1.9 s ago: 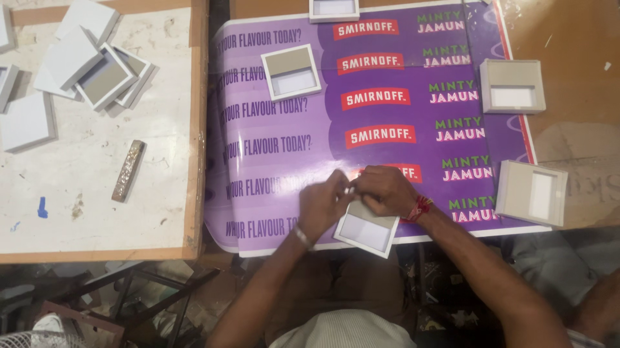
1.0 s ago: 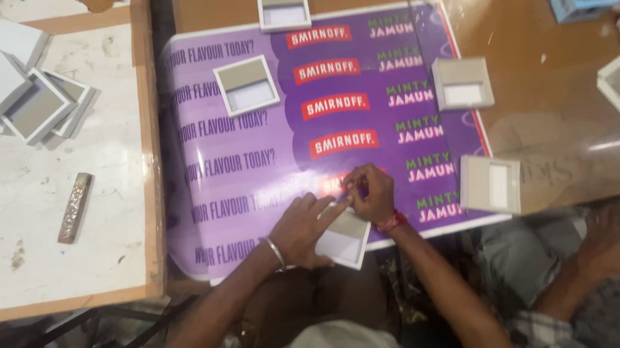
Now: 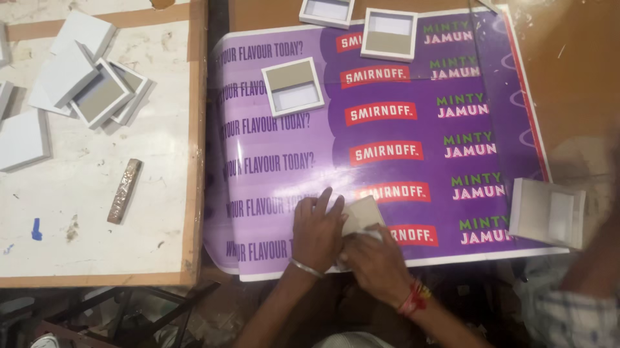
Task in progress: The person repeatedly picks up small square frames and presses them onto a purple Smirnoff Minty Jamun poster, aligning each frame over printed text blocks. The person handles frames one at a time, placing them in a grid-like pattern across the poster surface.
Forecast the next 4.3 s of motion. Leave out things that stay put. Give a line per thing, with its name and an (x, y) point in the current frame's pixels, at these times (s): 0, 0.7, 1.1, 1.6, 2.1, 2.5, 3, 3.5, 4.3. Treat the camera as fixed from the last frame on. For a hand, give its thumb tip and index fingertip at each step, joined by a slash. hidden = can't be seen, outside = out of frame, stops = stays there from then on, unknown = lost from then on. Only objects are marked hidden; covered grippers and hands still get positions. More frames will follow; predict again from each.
beige square box frame: (360, 224) (384, 227) (364, 232) (356, 238) (352, 235) (361, 233) (353, 240) (348, 231) (358, 226)
left hand: (345, 217)/(339, 195) (361, 248)/(342, 210) (361, 260)/(334, 209) (362, 264)/(342, 217) (352, 270)/(320, 237) (362, 281)/(326, 212) (374, 282)/(336, 224) (339, 217)/(329, 205) (333, 220)/(331, 199)
right hand: (344, 253)/(344, 252) (381, 209)/(347, 201) (360, 216)/(354, 189) (360, 217)/(354, 196) (347, 233)/(362, 179) (377, 231)/(332, 207) (357, 230)/(333, 209) (363, 230)/(347, 214) (336, 255)/(338, 224)

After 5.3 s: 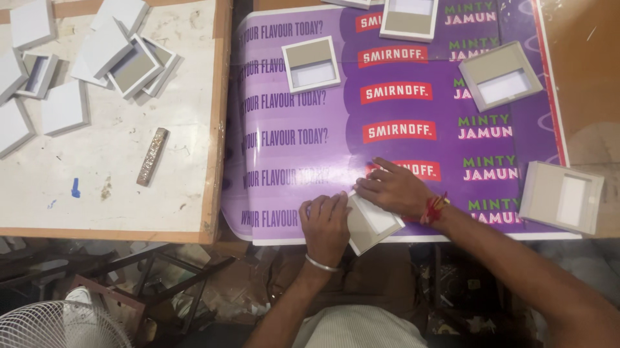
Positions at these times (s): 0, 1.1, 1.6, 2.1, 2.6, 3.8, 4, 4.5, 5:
beige square box frame: (368, 218) (355, 217) (360, 188) (382, 193) (366, 207) (364, 208) (365, 219) (353, 35) (353, 35)
beige square box frame: (562, 197) (562, 197) (562, 197) (562, 197) (562, 197) (562, 197) (562, 197) (562, 197) (544, 190)
left hand: (348, 207)/(342, 193) (404, 240)/(363, 189) (351, 244)/(329, 221) (360, 211)/(343, 183) (353, 243)/(345, 162) (363, 232)/(339, 167) (355, 245)/(365, 184) (374, 221)/(372, 166) (365, 232)/(361, 199)
right hand: (370, 193)/(357, 187) (362, 193)/(361, 189) (383, 219)/(382, 216) (361, 229)/(388, 159) (380, 234)/(373, 169) (378, 232)/(348, 194) (375, 243)/(361, 207) (457, 188)/(463, 166) (493, 202)/(550, 174)

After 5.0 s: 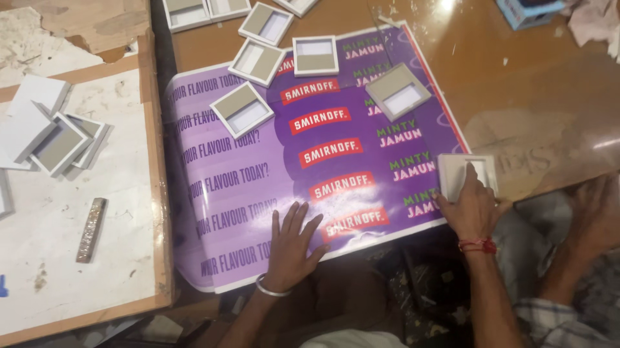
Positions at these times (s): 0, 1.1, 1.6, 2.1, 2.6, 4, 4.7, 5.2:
beige square box frame: (467, 179) (331, 226) (331, 223) (332, 227) (331, 237) (331, 236) (328, 240) (319, 232)
left hand: (327, 247)/(318, 216) (328, 252)/(307, 194) (326, 244)/(303, 217) (308, 247)/(306, 237) (323, 249)/(300, 241) (338, 270)/(324, 212) (333, 295)/(311, 271) (329, 273)/(292, 202)
right hand: (433, 197)/(471, 165) (343, 257)/(325, 231) (342, 252)/(326, 232) (338, 255)/(323, 226) (330, 238)/(318, 225) (336, 244)/(326, 216) (330, 243)/(330, 206) (336, 261)/(339, 195)

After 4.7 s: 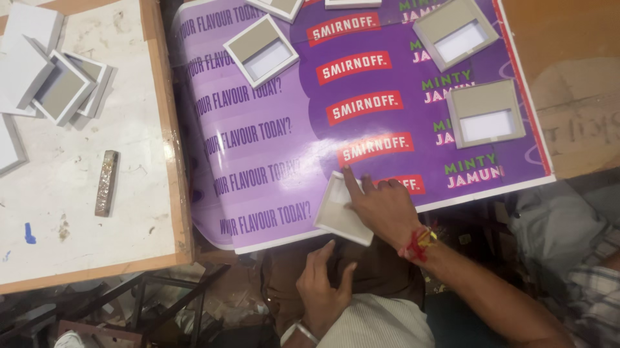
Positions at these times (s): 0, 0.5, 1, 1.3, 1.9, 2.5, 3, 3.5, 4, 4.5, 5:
beige square box frame: (349, 207) (340, 203) (340, 204) (336, 202) (336, 201) (331, 191) (328, 199) (329, 199) (333, 210) (326, 179) (323, 195)
left hand: (354, 263)/(331, 240) (350, 244)/(309, 169) (319, 225)/(342, 188) (310, 182)/(287, 150) (314, 171)/(301, 165) (292, 192)/(283, 186) (304, 181)/(304, 176) (143, 166)/(77, 169) (242, 98)/(251, 75) (327, 220)/(292, 167) (351, 227)/(317, 177)
right hand: (349, 207)/(350, 167) (358, 230)/(362, 158) (350, 228)/(334, 179) (351, 236)/(333, 181) (347, 235)/(328, 183) (330, 228)/(335, 168) (334, 203)/(319, 170) (314, 196)/(306, 165) (317, 199)/(310, 172) (330, 168)/(328, 151) (323, 183)/(317, 167)

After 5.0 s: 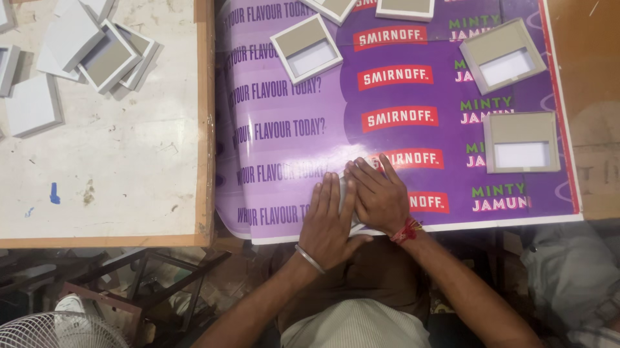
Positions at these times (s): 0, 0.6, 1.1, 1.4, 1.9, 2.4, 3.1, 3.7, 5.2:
beige square box frame: (355, 201) (353, 198) (353, 197) (353, 197) (352, 198) (354, 197) (341, 8) stops
beige square box frame: (503, 55) (503, 55) (503, 55) (503, 55) (503, 55) (503, 55) (503, 55) (403, 153) (372, 213)
left hand: (374, 238)/(349, 183) (323, 188)/(321, 173) (344, 211)/(334, 215) (333, 188)/(324, 196) (331, 192)/(322, 175) (357, 234)/(330, 172) (391, 205)/(382, 149) (359, 172)/(338, 146) (377, 234)/(347, 190)
right hand: (351, 189)/(348, 172) (348, 196)/(342, 171) (347, 193)/(343, 170) (348, 193)/(342, 170) (347, 193)/(340, 172) (349, 189)/(342, 174) (497, 142)/(578, 118) (391, 184)/(392, 177) (383, 206)/(346, 184)

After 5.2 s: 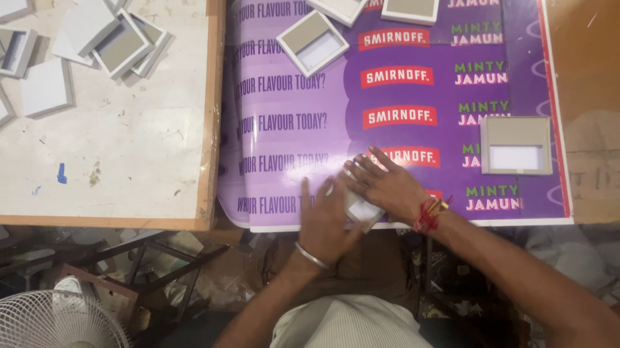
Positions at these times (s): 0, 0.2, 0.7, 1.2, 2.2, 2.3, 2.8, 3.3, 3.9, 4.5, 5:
beige square box frame: (364, 197) (359, 199) (354, 194) (347, 182) (364, 184) (363, 184) (360, 182) (354, 195) stops
left hand: (370, 220)/(341, 176) (331, 181)/(324, 150) (327, 180)/(334, 169) (344, 223)/(327, 213) (377, 217)/(346, 166) (380, 218)/(345, 167) (385, 211)/(339, 170) (354, 211)/(320, 170) (319, 191)/(312, 185) (324, 208)/(322, 213) (318, 199)/(317, 196)
right hand: (378, 196)/(341, 173) (378, 200)/(340, 176) (382, 215)/(342, 175) (352, 206)/(367, 172) (367, 180)/(346, 154) (364, 182)/(346, 158) (360, 183)/(346, 159) (359, 209)/(358, 166) (357, 229)/(358, 169) (357, 231)/(358, 171) (373, 207)/(380, 206)

